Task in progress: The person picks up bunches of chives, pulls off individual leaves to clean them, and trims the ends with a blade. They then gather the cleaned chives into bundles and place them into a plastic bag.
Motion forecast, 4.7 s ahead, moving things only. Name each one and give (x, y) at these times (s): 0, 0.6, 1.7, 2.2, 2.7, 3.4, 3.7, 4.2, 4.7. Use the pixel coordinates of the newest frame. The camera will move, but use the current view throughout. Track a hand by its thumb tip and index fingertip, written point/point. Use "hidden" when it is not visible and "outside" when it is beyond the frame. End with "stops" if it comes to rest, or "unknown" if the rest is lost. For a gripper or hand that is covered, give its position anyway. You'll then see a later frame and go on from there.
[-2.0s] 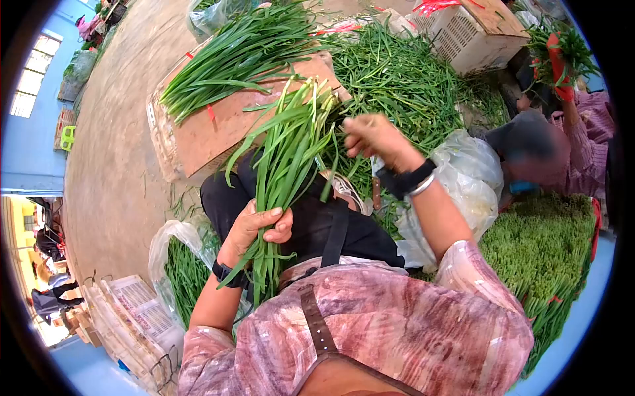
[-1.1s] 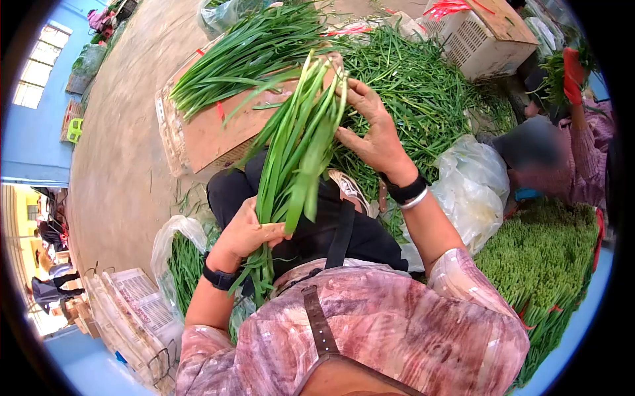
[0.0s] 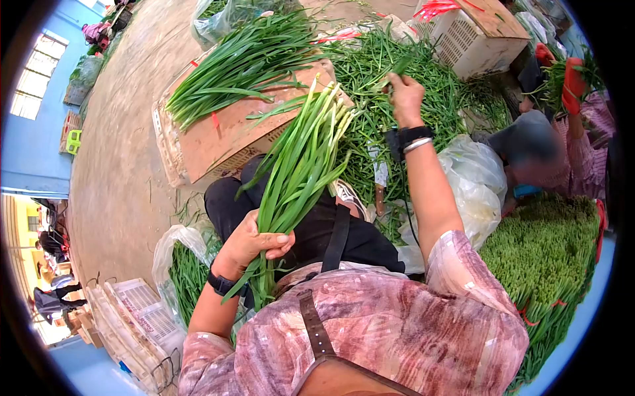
bunch of green chives: (296, 168) (302, 177) (280, 160) (292, 162) (291, 170) (276, 167) (279, 153) (271, 160) (271, 166)
left hand: (290, 239)/(292, 226) (285, 248)/(290, 232) (241, 203)/(247, 166) (247, 206)/(255, 166) (244, 206)/(252, 170) (242, 199)/(237, 168) (235, 198)/(238, 159) (226, 184)/(231, 154) (227, 180)/(230, 157)
right hand: (389, 73)/(386, 77) (375, 80)/(372, 77) (348, 110)/(348, 96) (379, 89)/(378, 78) (392, 87)/(388, 87) (379, 103)/(374, 83) (337, 88)/(340, 76) (342, 113)/(327, 104) (316, 131)/(305, 128)

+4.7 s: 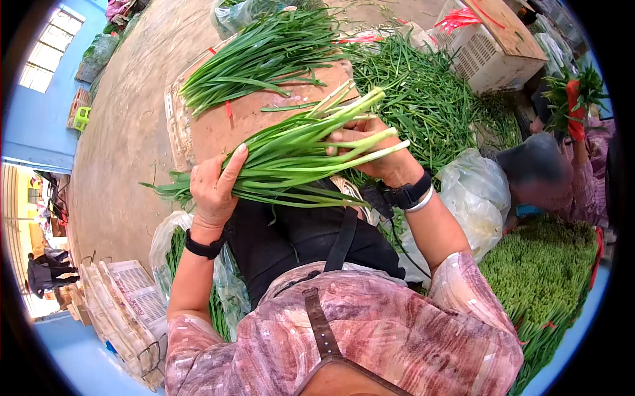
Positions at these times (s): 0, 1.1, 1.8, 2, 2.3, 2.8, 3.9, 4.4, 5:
bunch of green chives: (286, 160) (241, 154) (241, 153) (236, 151) (235, 149) (268, 160) (300, 177) (287, 165) (276, 165)
left hand: (239, 170)/(245, 147) (215, 178)/(219, 164) (221, 202)/(225, 189) (220, 202)/(222, 187) (227, 197)/(241, 185) (256, 210)/(258, 206) (280, 227)/(283, 214) (271, 213)/(280, 205) (263, 213)/(275, 206)
right hand: (335, 130)/(323, 127) (334, 86)/(333, 62) (372, 63)/(360, 63) (402, 100)/(410, 95) (372, 144)/(368, 143) (362, 94)/(356, 89) (331, 92)/(327, 86) (381, 115)/(384, 96) (388, 144)/(382, 135)

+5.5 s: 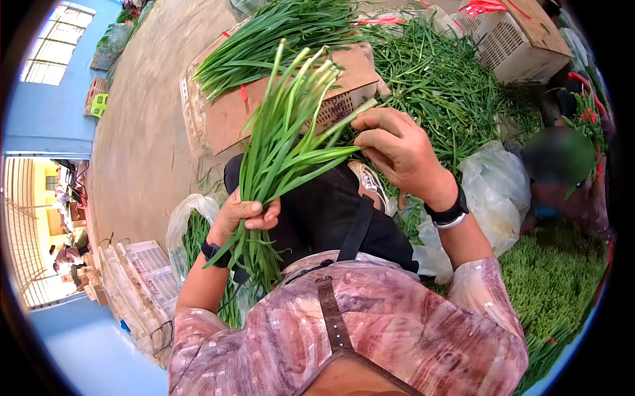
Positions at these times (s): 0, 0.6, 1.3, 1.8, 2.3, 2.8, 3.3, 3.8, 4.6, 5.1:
bunch of green chives: (278, 158) (286, 155) (313, 169) (318, 151) (346, 167) outside (348, 93) (342, 88) outside (241, 24)
left hand: (259, 203)/(274, 193) (267, 207)/(278, 191) (289, 225)/(298, 206) (303, 210)/(308, 196) (319, 229)/(319, 223) (255, 83)/(245, 49) (307, 90)/(352, 110) (333, 127)/(357, 116) (254, 78)/(277, 61) (249, 106)/(283, 98)
right hand: (367, 147)/(362, 139) (384, 119)/(380, 109) (380, 62)/(375, 64) (405, 157)/(361, 136) (407, 91)/(392, 76) unknown

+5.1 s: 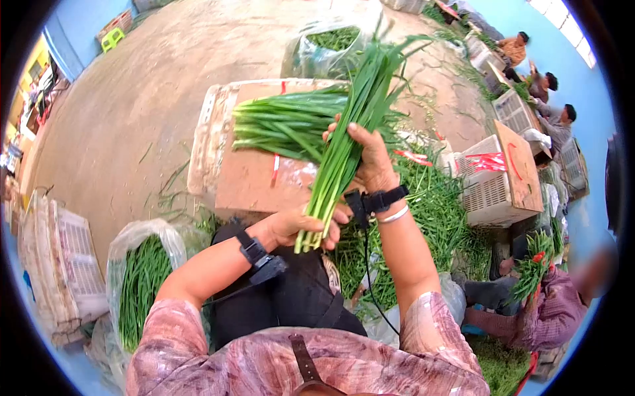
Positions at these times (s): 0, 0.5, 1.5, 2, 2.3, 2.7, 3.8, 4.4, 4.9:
bunch of green chives: (355, 129) (330, 156) (327, 144) (326, 144) (328, 154) (328, 153) (315, 152) stops
left hand: (324, 220)/(345, 219) (336, 209)/(348, 211) (331, 209)/(348, 210) (327, 204)/(340, 212) (322, 201)/(337, 209) (328, 201)/(342, 211) (320, 193)/(341, 195) (320, 202)/(335, 199) (316, 197)/(331, 197)
right hand: (351, 124)/(339, 118) (362, 168)/(357, 164) (319, 157)/(329, 159) (329, 159)/(334, 161) (350, 201)/(347, 197) (411, 200)/(403, 203) (325, 147)/(313, 156) (324, 188)/(328, 179) (327, 192)/(332, 188)

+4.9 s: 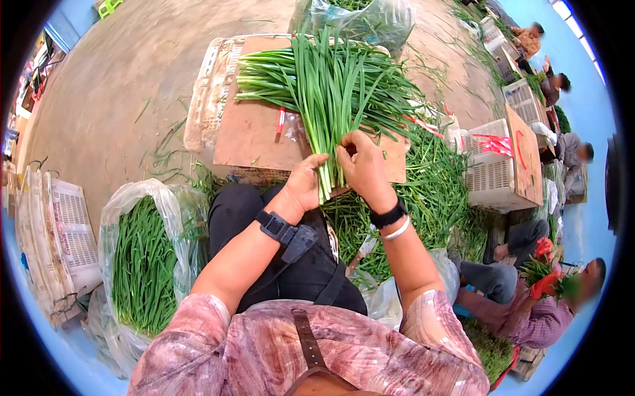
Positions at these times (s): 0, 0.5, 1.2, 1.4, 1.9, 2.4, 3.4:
bunch of green chives: (327, 107) (332, 106) (345, 120) (354, 92) (323, 71) (443, 105) (331, 239)
left hand: (325, 155)/(342, 157) (336, 151)/(346, 158) (350, 180)/(351, 181) (345, 179)/(346, 156) (348, 95)/(343, 63) (363, 144)/(361, 71) (312, 229)/(309, 225)
right hand: (338, 150)/(344, 146) (338, 188)/(337, 184) (352, 131)/(334, 128) (335, 120)/(327, 100) (306, 116)/(313, 87) (394, 103)/(394, 85) (328, 252)/(339, 207)

